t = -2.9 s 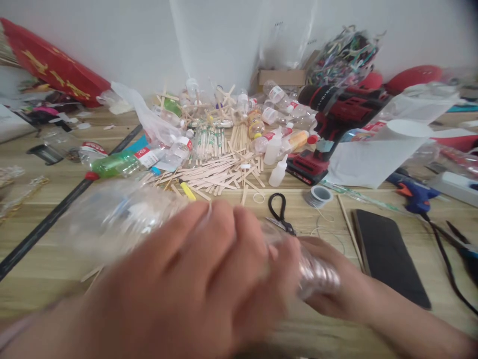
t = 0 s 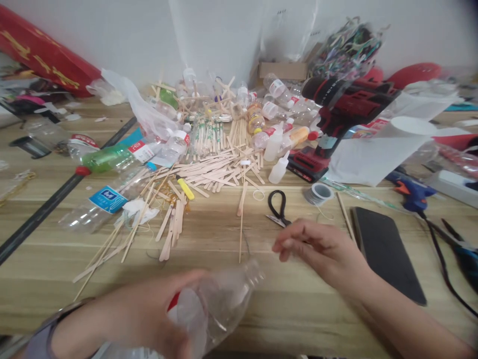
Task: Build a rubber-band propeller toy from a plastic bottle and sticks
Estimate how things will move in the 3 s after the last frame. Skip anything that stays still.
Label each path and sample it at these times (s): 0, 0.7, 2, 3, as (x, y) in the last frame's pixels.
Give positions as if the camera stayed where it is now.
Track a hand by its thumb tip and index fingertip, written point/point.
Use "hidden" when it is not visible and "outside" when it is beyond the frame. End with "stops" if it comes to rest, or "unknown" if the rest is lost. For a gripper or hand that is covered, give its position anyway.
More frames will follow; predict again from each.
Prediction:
clear plastic bottle with red and white label: hidden (195, 296) (188, 275) (188, 275)
thin wooden skewer: (241, 225) (241, 225) (240, 229) (258, 235)
right hand: (278, 240)/(276, 249) (229, 246)/(235, 251) (243, 209)/(240, 212) (254, 199)/(264, 212)

